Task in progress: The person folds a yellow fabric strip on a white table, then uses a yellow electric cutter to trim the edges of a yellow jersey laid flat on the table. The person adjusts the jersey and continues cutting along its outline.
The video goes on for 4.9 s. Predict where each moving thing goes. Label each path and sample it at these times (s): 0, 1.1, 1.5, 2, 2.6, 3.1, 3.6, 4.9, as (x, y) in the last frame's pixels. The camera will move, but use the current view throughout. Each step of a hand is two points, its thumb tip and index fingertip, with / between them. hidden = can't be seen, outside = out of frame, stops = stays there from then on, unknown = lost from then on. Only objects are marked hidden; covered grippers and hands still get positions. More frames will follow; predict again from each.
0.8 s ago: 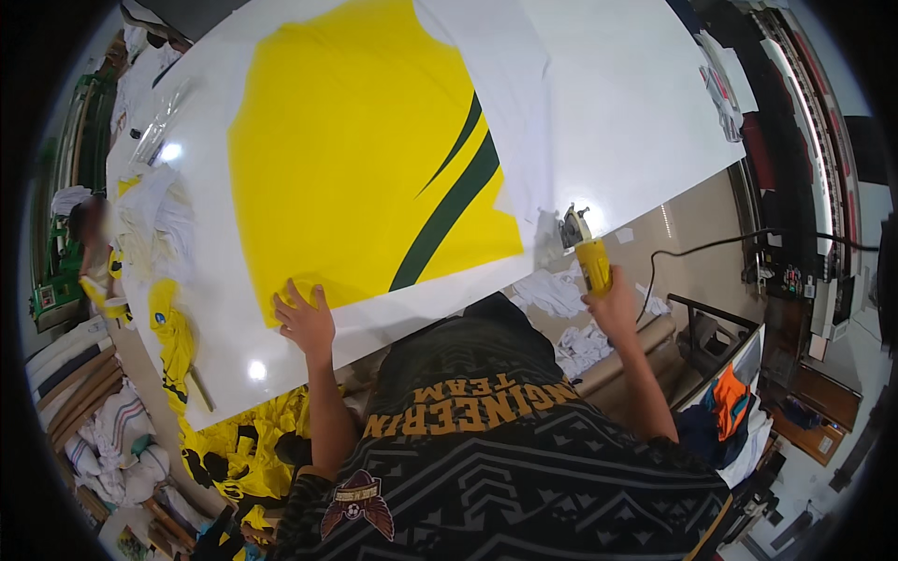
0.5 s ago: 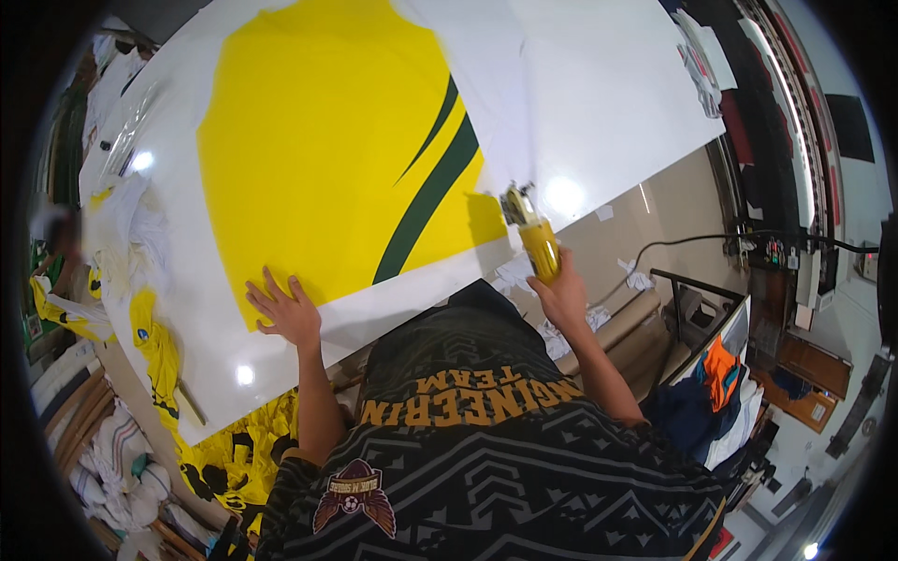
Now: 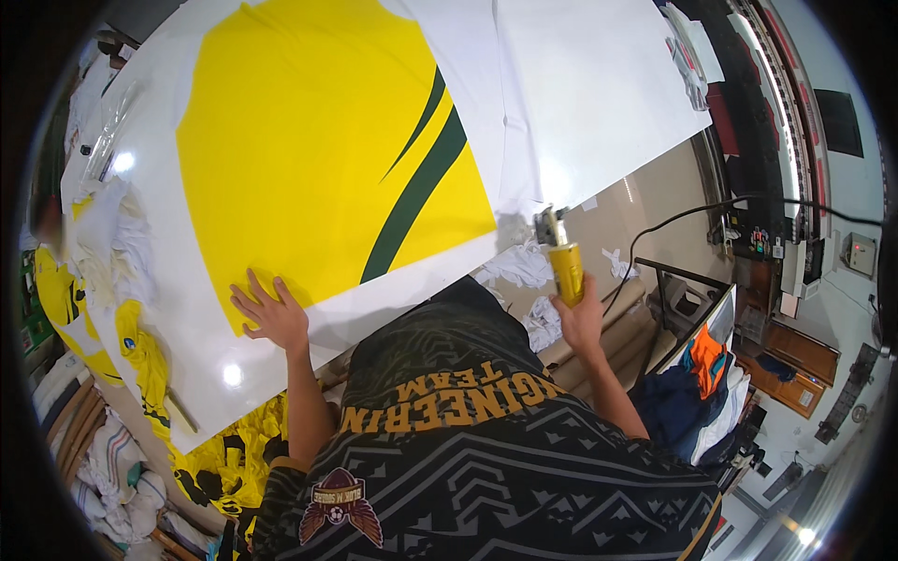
yellow electric rotary cutter: (564, 262) (524, 258) (512, 209) (487, 128) (454, 42) outside outside (451, 200)
yellow jersey panel with green stripes: (323, 147) (323, 147) (323, 147) (323, 147) (323, 147) (323, 147) (323, 147) (265, 209)
left hand: (277, 279)/(249, 272) (277, 280)/(249, 272) (278, 281)/(250, 273) (281, 285)/(254, 276) (284, 290)/(255, 283) (284, 296)/(254, 289) (277, 310)/(245, 301) (387, 267)/(379, 231)
right hand: (554, 295)/(580, 270) (519, 295)/(544, 244) (510, 245)/(532, 193) (489, 166)/(506, 112) (459, 76)/(470, 26) (428, 8)/outside outside (467, 239)/(467, 181)

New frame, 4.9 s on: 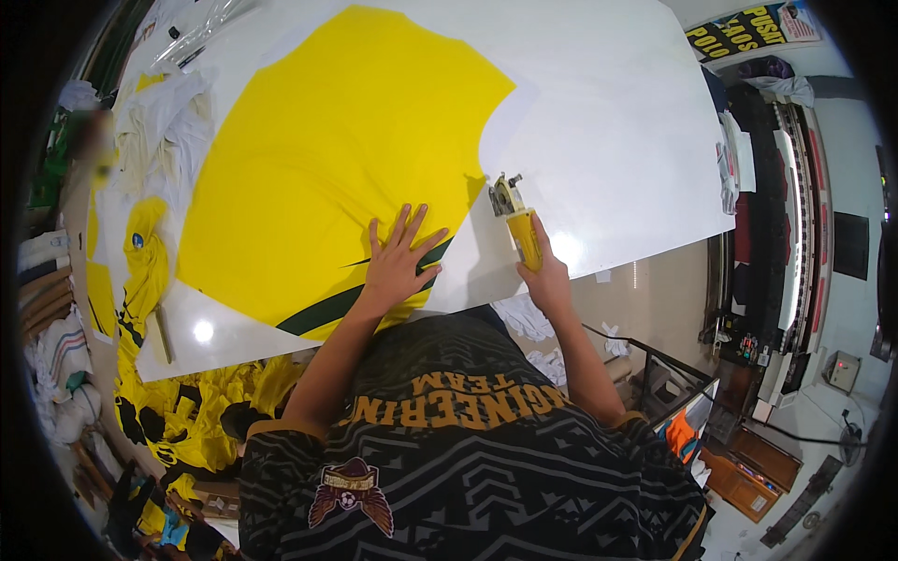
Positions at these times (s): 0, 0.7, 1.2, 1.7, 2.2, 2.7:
yellow electric rotary cutter: (519, 227) (517, 208) (506, 190) (500, 180) (503, 155) (524, 130)
yellow jersey panel with green stripes: (337, 171) (343, 172) (354, 176) (356, 177) stops
left hand: (440, 268)/(446, 232) (445, 270)/(451, 233) (452, 273)/(456, 234) (424, 228)/(417, 189) stops
right hand: (521, 267)/(539, 216) (521, 246)/(536, 193) (497, 229)/(526, 179) (485, 215)/(523, 171) (484, 185)/(529, 149) (499, 152)/(549, 129)

